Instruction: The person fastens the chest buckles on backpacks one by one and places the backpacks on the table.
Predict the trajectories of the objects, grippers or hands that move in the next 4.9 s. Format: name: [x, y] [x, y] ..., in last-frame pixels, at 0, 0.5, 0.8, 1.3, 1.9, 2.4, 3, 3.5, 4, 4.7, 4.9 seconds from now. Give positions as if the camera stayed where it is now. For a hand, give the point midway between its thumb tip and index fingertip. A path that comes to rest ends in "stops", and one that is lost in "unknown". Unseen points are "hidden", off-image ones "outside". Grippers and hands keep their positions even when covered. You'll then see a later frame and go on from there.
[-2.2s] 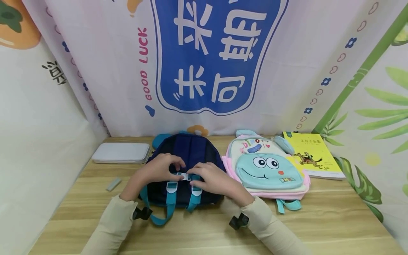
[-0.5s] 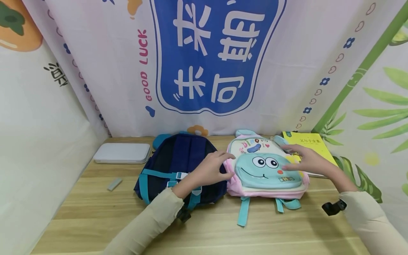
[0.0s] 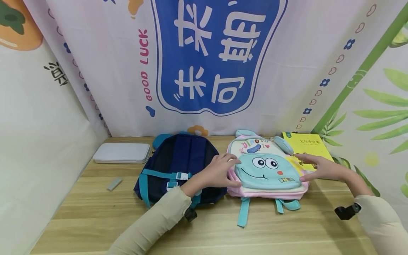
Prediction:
pink backpack with teal cartoon face: [266, 167] [266, 167] [265, 167] [266, 167] [268, 163] [270, 160] [273, 158] [276, 155] [275, 153] [263, 150] [260, 151]
left hand: [236, 174] [236, 179] [236, 180] [236, 181] [235, 182] [240, 184] [246, 185] [252, 184] [259, 184] [247, 168] [244, 157]
right hand: [291, 166] [294, 175] [293, 176] [293, 173] [297, 160] [296, 148] [293, 141] [289, 134] [277, 129] [252, 128] [248, 128]

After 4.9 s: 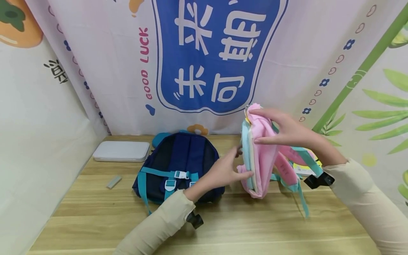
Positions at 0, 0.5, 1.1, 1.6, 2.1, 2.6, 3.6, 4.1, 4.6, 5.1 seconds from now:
pink backpack with teal cartoon face: [259, 150] [251, 151] [246, 151] [242, 150] [238, 150] [237, 151] [241, 158] [249, 160] [255, 162] [261, 164]
left hand: [244, 156] [233, 134] [228, 129] [224, 125] [217, 125] [210, 127] [211, 139] [217, 148] [220, 155] [225, 165]
right hand: [247, 127] [235, 128] [234, 127] [236, 128] [247, 129] [256, 149] [259, 175] [268, 176] [276, 175] [285, 175]

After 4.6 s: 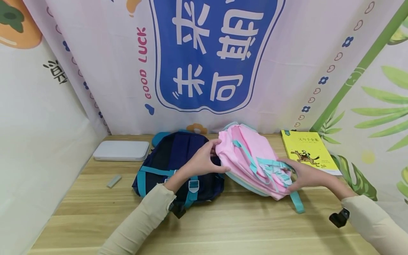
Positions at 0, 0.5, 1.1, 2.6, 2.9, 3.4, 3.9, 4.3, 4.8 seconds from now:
pink backpack with teal cartoon face: [253, 161] [260, 162] [263, 165] stops
left hand: [219, 154] [224, 164] [227, 176] [273, 167] [272, 167] [267, 166] [262, 166] [256, 163] [250, 165]
right hand: [275, 174] [284, 173] [288, 173] [288, 173] [288, 173] [288, 174] [286, 172] [278, 169] [277, 171]

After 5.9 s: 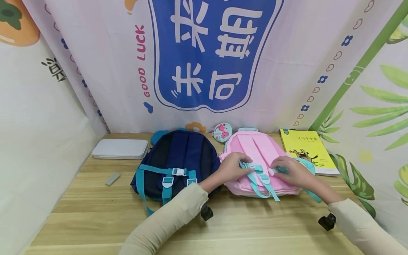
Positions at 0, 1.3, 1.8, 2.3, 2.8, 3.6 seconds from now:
left hand: [247, 166] [256, 156] [256, 157] [258, 158] stops
right hand: [266, 171] [267, 157] [266, 158] stops

